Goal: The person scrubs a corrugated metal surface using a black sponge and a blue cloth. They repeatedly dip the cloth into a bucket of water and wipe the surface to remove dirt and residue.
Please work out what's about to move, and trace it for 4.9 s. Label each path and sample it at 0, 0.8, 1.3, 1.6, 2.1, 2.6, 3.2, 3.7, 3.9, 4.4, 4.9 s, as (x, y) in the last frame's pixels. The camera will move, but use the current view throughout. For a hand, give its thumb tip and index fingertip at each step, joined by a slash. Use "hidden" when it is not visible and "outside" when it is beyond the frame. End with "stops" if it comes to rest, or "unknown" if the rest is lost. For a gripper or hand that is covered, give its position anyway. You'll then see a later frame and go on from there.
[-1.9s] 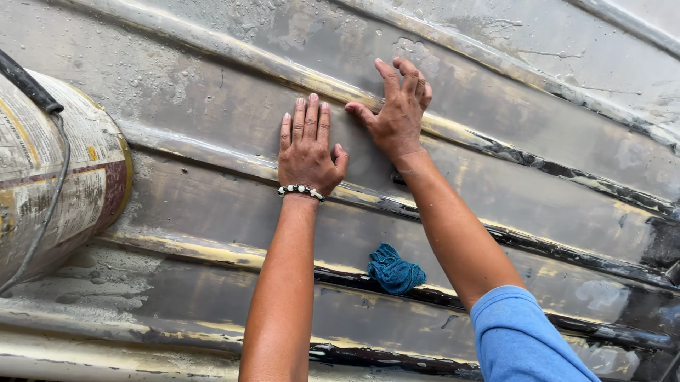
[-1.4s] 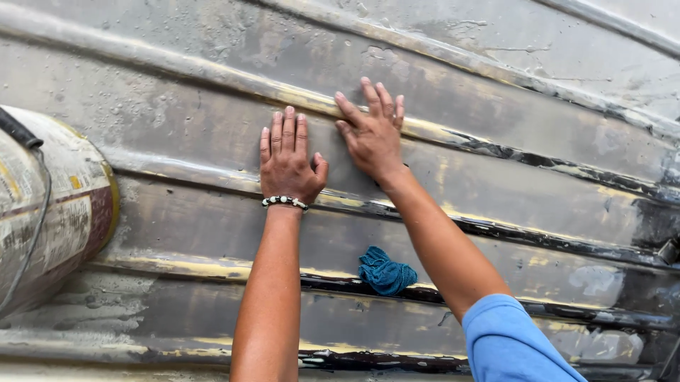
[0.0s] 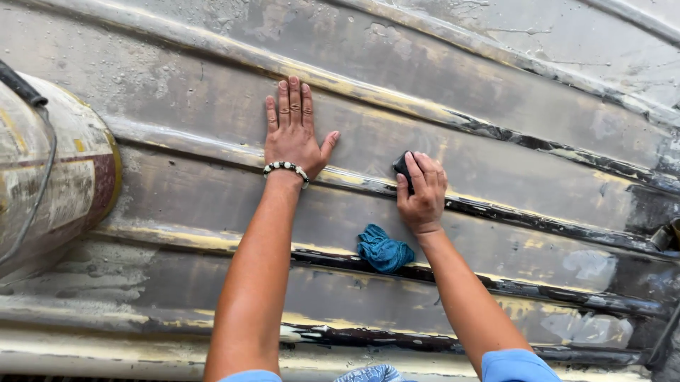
black sanding sponge: (405, 169) (419, 176) (432, 175) (440, 174) stops
left hand: (338, 132)/(303, 83) (388, 170)/(386, 130) (399, 176)/(404, 147) (400, 174)/(404, 149) (401, 175)/(403, 145) (399, 173)/(402, 144) (399, 174)/(400, 145) (396, 172)/(398, 143) (398, 171)/(400, 144) (398, 165)/(400, 142) (396, 165)/(397, 141)
right hand: (396, 178)/(411, 152) (407, 180)/(422, 154) (408, 178)/(415, 148) (502, 170)/(527, 157) (490, 162)/(515, 145) (487, 161)/(507, 143) (510, 168)/(523, 147) (434, 163)/(455, 141) (406, 171)/(423, 145) (453, 205)/(479, 177) (440, 215)/(455, 194)

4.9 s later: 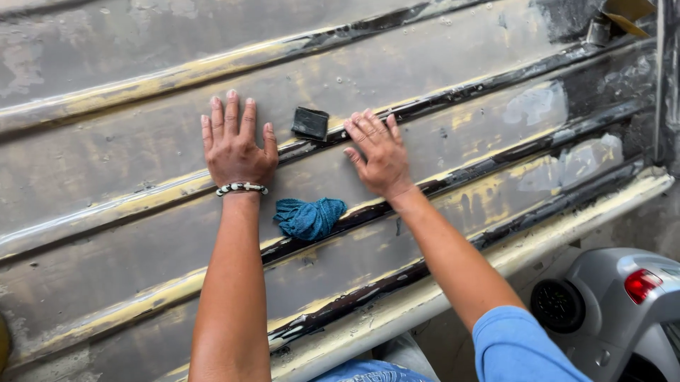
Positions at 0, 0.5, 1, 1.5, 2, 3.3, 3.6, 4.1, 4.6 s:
black sanding sponge: (310, 124) (310, 124) (310, 124) (305, 134) (411, 117) hidden hidden (444, 97) (441, 104)
left hand: (266, 126)/(251, 100) (273, 130)/(251, 99) (274, 207)/(241, 171) (268, 204)/(210, 174) (273, 180)/(224, 156) (356, 122)/(354, 90) (354, 120)/(349, 94) (352, 115)/(349, 88) (390, 98)/(390, 64)
right hand: (347, 148)/(351, 118) (409, 117)/(418, 94) (408, 117)/(417, 92) (297, 144)/(304, 114) (381, 119)/(387, 113) (404, 125)/(406, 123) (406, 127)/(409, 122) (425, 103)/(425, 105) (452, 94)/(451, 97)

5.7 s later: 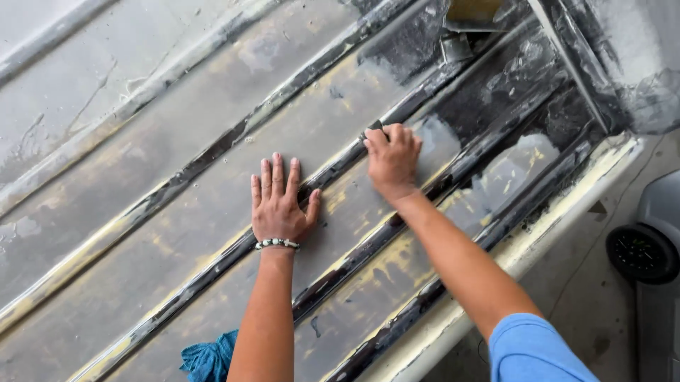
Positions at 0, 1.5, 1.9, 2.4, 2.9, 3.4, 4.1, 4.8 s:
black sanding sponge: (374, 131) (426, 93) (446, 80) (438, 88) (449, 75) (430, 93) (421, 86) (412, 108)
left hand: (316, 189)/(293, 157) (316, 186)/(294, 156) (315, 188)/(297, 157) (381, 153)/(377, 118) (382, 150)/(377, 117) (381, 145)/(376, 113) stops
right hand: (384, 125)/(385, 123) (428, 95)/(430, 80) (427, 82)/(428, 74) (428, 95)/(428, 89) (429, 88)/(431, 88) (429, 86)/(433, 83) (415, 93)/(418, 89) (412, 95)/(414, 89)

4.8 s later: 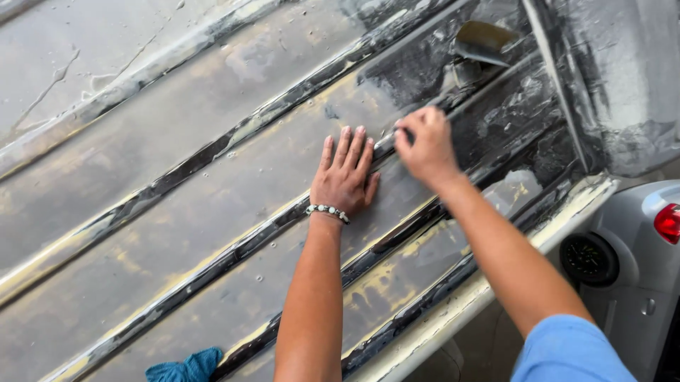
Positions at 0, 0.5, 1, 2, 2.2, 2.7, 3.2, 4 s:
black sanding sponge: (407, 135) (423, 114) (401, 134) (350, 162) (319, 193) (173, 308) (216, 267) (263, 246)
left hand: (373, 175)/(366, 140) (372, 177)/(365, 142) (365, 172)/(364, 144) (289, 240)/(283, 215) (267, 259)/(261, 232) outside/(83, 376) outside/(70, 368) outside/(67, 370)
right hand: (408, 121)/(411, 116) (410, 120)/(413, 113) (397, 127)/(400, 121) (347, 165)/(352, 159) (317, 189)/(320, 181) (169, 314)/(171, 302) (219, 276)/(211, 270) (258, 256)/(248, 257)

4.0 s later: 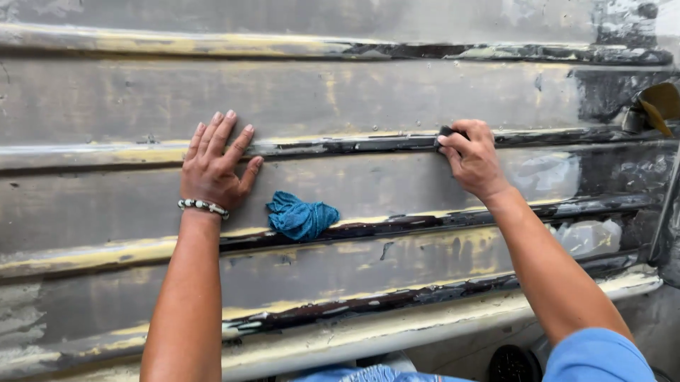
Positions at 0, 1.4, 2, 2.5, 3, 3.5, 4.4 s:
black sanding sponge: (449, 136) (372, 149) (366, 149) (353, 146) (318, 137) (358, 128) (365, 135)
left hand: (257, 155)/(249, 124) (321, 164)/(316, 129) (298, 159)/(290, 115) (301, 162)/(286, 121) (293, 162)/(280, 118) (295, 162)/(281, 118) (294, 159)/(277, 114)
right hand: (433, 143)/(431, 137) (401, 166)/(383, 160) (373, 156)/(356, 152) (351, 155)/(340, 151) (342, 149)/(335, 145) (362, 142)/(361, 137) (352, 147)/(349, 146)

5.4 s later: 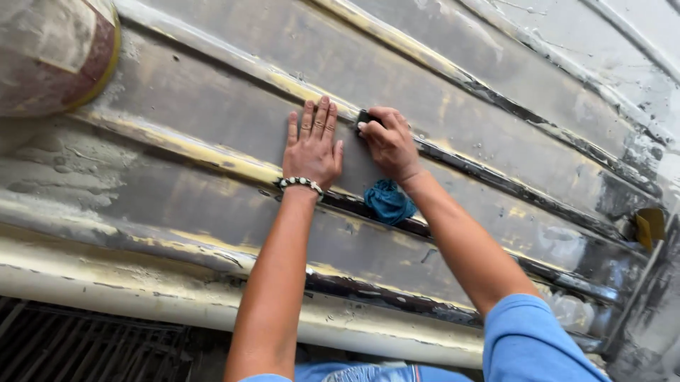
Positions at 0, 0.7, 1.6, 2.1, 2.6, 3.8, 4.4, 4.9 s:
black sanding sponge: (367, 121) (376, 117) (327, 92) (339, 96) (324, 91) (374, 116) (312, 81) (286, 72)
left hand: (340, 141)/(329, 101) (338, 138)/(309, 94) (333, 130)/(309, 89) (315, 122)/(287, 85) (308, 123)/(283, 88) (307, 122)/(287, 88) (298, 117)/(276, 82) (296, 116)/(275, 83)
right hand: (370, 136)/(370, 131) (366, 131)/(368, 126) (334, 113)/(332, 107) (343, 114)/(345, 112) (324, 108)/(329, 104) (369, 129)/(375, 124) (311, 105)/(311, 95) (296, 89)/(290, 73)

